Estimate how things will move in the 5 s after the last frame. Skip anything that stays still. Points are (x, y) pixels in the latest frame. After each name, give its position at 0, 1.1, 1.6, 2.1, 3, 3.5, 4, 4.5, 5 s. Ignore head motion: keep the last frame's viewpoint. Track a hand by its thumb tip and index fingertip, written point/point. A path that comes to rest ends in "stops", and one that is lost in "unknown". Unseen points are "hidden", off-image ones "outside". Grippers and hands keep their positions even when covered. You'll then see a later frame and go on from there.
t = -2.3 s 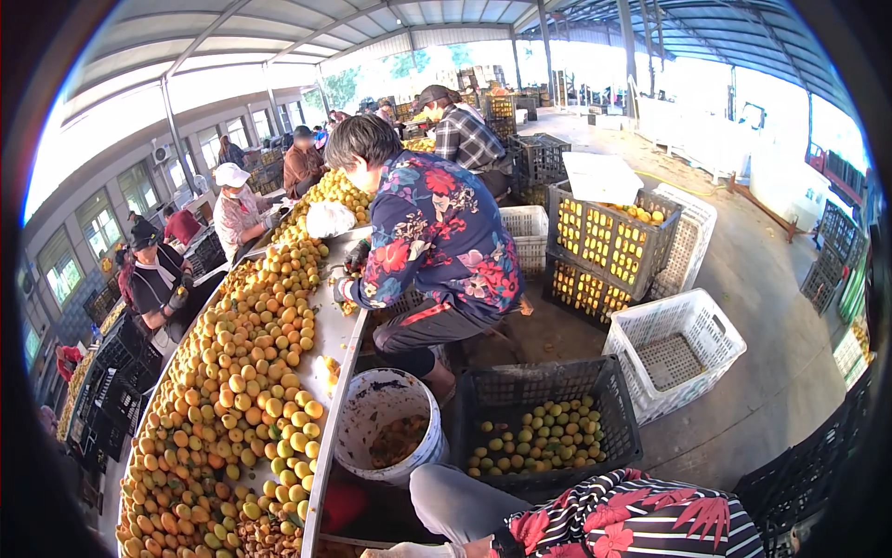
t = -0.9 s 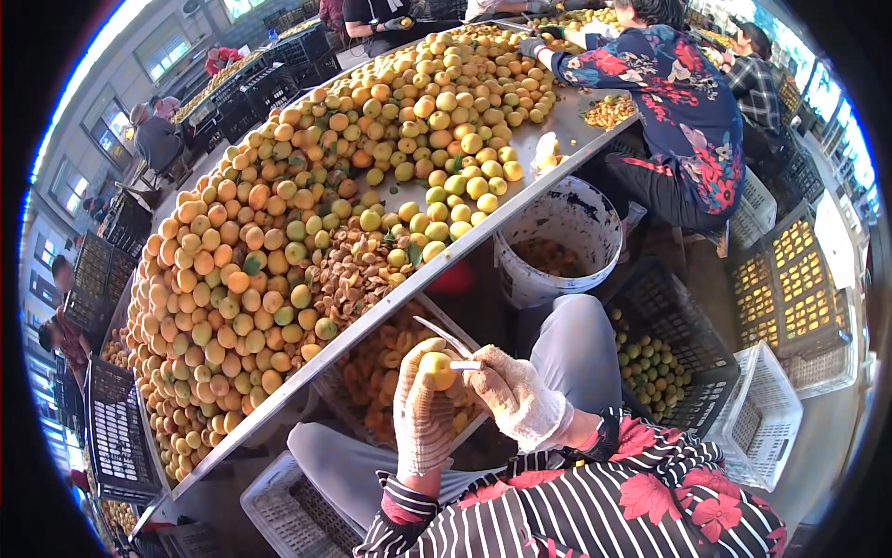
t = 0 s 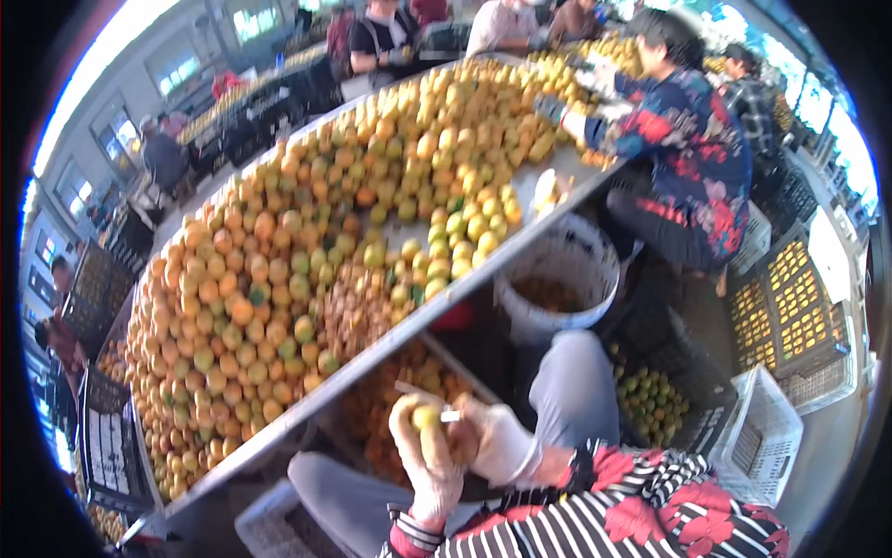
yellow-orange apricot: (429, 421) (408, 418) (407, 419) (409, 421) (415, 421) (417, 422) (414, 420) (406, 421) (411, 414)
left hand: (448, 423)/(432, 403) (388, 423)/(398, 391) (394, 425)/(402, 395) (396, 426)/(398, 392) (405, 429)/(400, 375) (406, 426)/(411, 380) (432, 422)/(395, 392) (431, 422)/(349, 374) (407, 417)/(374, 374)
right hand: (449, 429)/(454, 423) (447, 437)/(446, 432) (441, 442)/(449, 428) (446, 443)/(451, 429) (452, 443)/(457, 432) (449, 446)/(456, 434) (455, 446)/(456, 436) (456, 446)/(461, 439) (452, 449)/(454, 447)

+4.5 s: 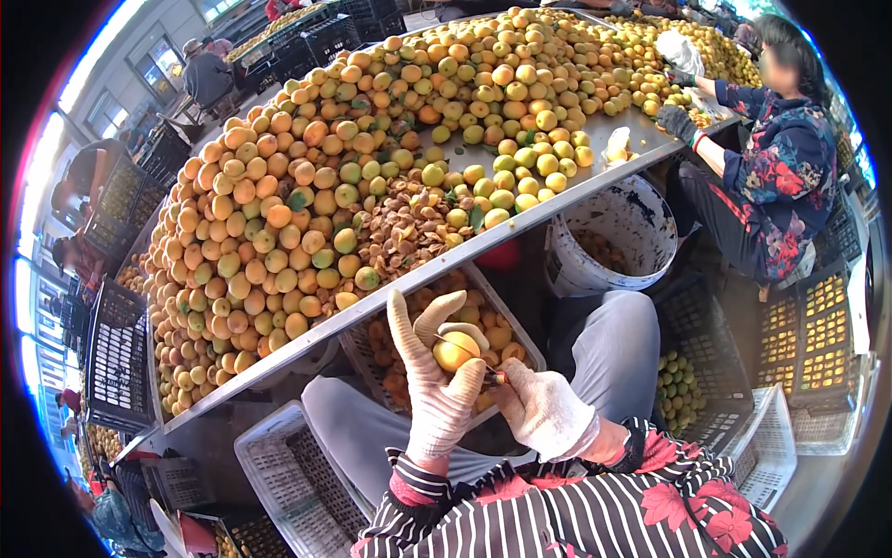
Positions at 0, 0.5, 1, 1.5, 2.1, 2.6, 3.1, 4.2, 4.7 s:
curved knife with red handle: (492, 371) (488, 371) (472, 312) (443, 334) (472, 336) (433, 330) (410, 334) (417, 237) (535, 177)
yellow-orange apricot: (456, 352) (459, 345) (451, 353) (443, 372) (459, 368) (427, 348) (419, 333) (439, 363) hidden
left hand: (486, 356)/(398, 289) (458, 347)/(423, 294) (438, 359)/(448, 311) (440, 358)/(419, 318) (443, 359)/(462, 335) (419, 346)/(434, 336) (419, 334)/(427, 325) (440, 346)/(446, 351) (429, 342)/(424, 318)
right hand: (498, 389)/(505, 382) (493, 392)/(495, 390) (458, 345)/(471, 310) (443, 357)/(437, 337) (457, 359)/(453, 342) (432, 364)/(436, 334) (431, 346)/(426, 331) (416, 252)/(423, 237) (530, 193)/(511, 200)

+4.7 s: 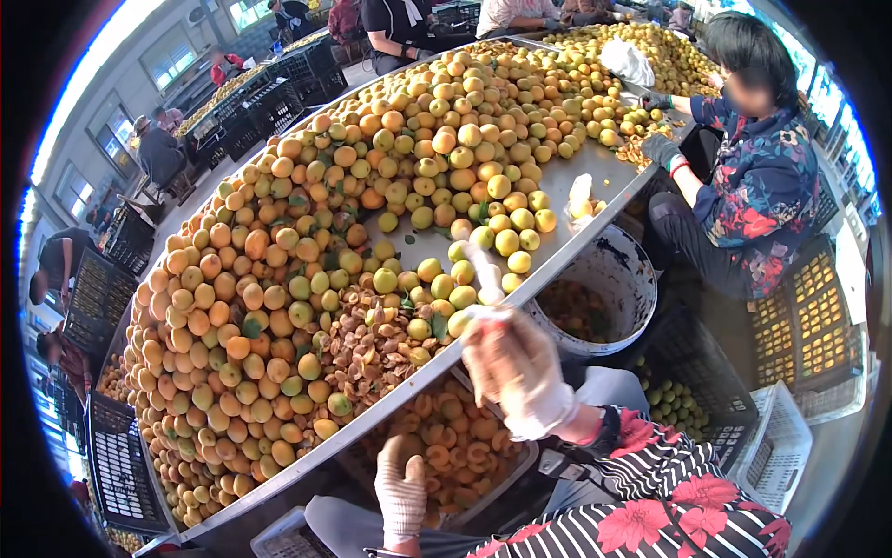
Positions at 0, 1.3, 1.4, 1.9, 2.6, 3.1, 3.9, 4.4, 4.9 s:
curved knife with red handle: (491, 306) (540, 275) (523, 281) (491, 340) (472, 442) (467, 453) (464, 441) (455, 483) (446, 496)
yellow apricot: hidden (403, 234) (401, 232) (416, 372) (425, 454) (442, 462) (440, 465) (415, 474) (407, 493)
left hand: (414, 459)/(404, 436) (415, 255)/(408, 223) (415, 250)/(409, 219) (435, 397)/(413, 337) (403, 453)/(428, 429) (422, 469)/(437, 433) (422, 471)/(435, 438) (381, 481)/(404, 445) (378, 503)/(398, 467)
right hand: (487, 331)/(468, 335) (535, 286)/(521, 305) (522, 292)/(509, 305) (498, 357)/(486, 361) (478, 461)/(470, 456) (471, 470)/(475, 462) (465, 462)/(452, 461) (459, 504)/(463, 491) (450, 510)/(453, 496)

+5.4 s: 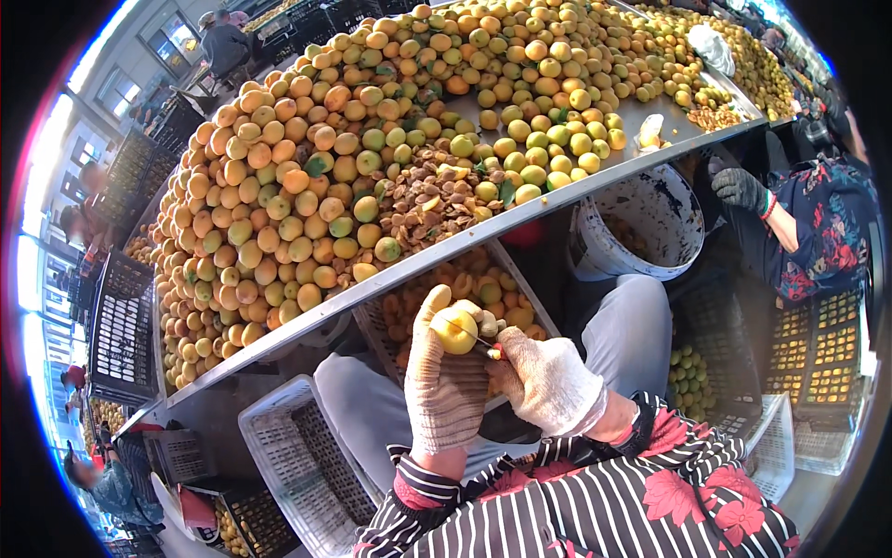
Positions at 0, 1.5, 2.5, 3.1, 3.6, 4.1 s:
curved knife with red handle: (489, 347) (493, 354) (504, 356) (509, 357) (507, 351) (535, 287)
yellow apricot: (454, 329) (462, 334) (473, 329) (477, 330) (473, 322) (505, 338)
left hand: (426, 327)/(447, 290) (455, 339)/(458, 288) (468, 326)/(459, 268) (482, 329)/(439, 262) (489, 320)/(437, 268) (523, 354)/(495, 309)
right hand: (491, 370)/(498, 343) (492, 377)/(499, 361) (501, 376)/(511, 362) (503, 378)/(513, 364) (508, 372)/(514, 355) (527, 328)/(524, 302)

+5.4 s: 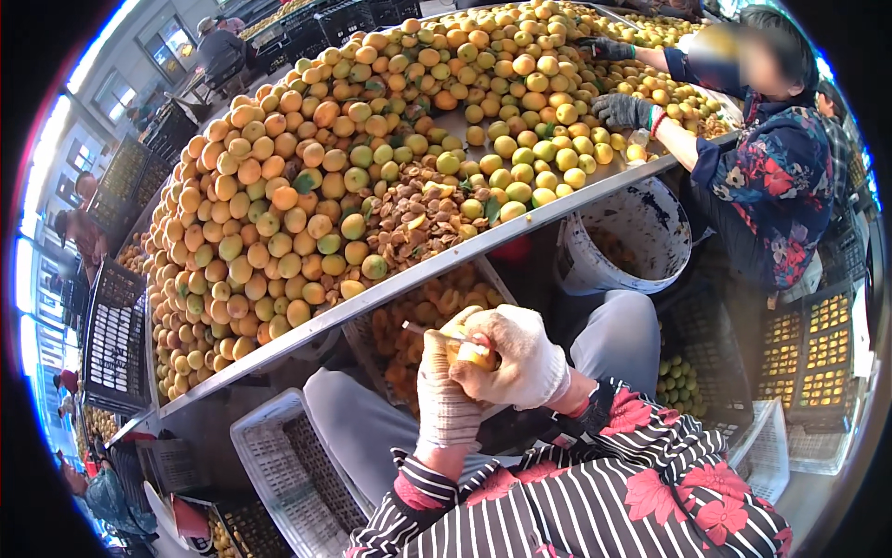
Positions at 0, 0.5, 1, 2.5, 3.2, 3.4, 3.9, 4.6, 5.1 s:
curved knife with red handle: (457, 336) (465, 301) (474, 322) (497, 286) (488, 303) (489, 304) (488, 299) (482, 297) (496, 288)
yellow apricot: (474, 357) (442, 359) (459, 367) (426, 345) (466, 354) (474, 358) (475, 356) (461, 352) (472, 345)
left hand: (433, 327)/(473, 313) (434, 342)/(420, 302) (439, 342)/(445, 313) (440, 340)/(422, 307) (477, 364)/(462, 320) (480, 363)/(465, 316) (484, 358)/(471, 317) (457, 354)/(455, 329) (470, 351)/(469, 330)
right hand: (462, 356)/(471, 332) (446, 338)/(444, 313) (454, 344)/(457, 336) (476, 305)/(465, 306) (471, 327)/(463, 315) (472, 331)/(462, 326) (472, 313)/(468, 332) (458, 324)/(456, 308) (471, 309)/(469, 317)

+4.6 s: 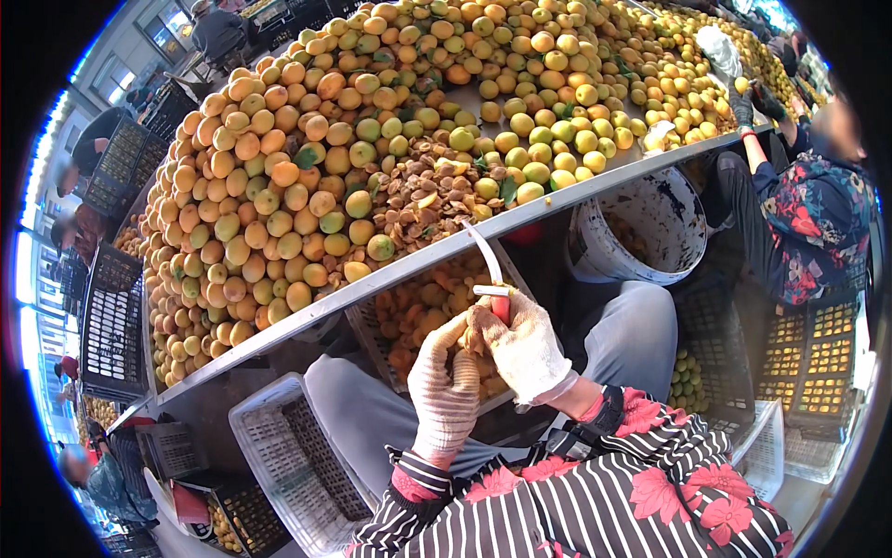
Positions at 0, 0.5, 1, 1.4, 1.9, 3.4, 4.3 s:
curved knife with red handle: (493, 286) (509, 276) (494, 299) (466, 319) (467, 329) (454, 168) (478, 239)
yellow apricot: (471, 345) (482, 337) (482, 338) hidden hidden (437, 309) (464, 265)
left hand: (466, 347)/(465, 320) (480, 344)/(480, 322) (488, 335)/(477, 314) (477, 321)/(490, 318) (467, 323)/(478, 306) (440, 291)/(447, 294) (417, 283)/(447, 288)
right hand: (468, 314)/(465, 297) (482, 299)/(479, 306) (477, 316)/(487, 304) (480, 331)/(478, 315) (464, 339)/(464, 321) (467, 176)/(463, 169) (470, 275)/(465, 255)

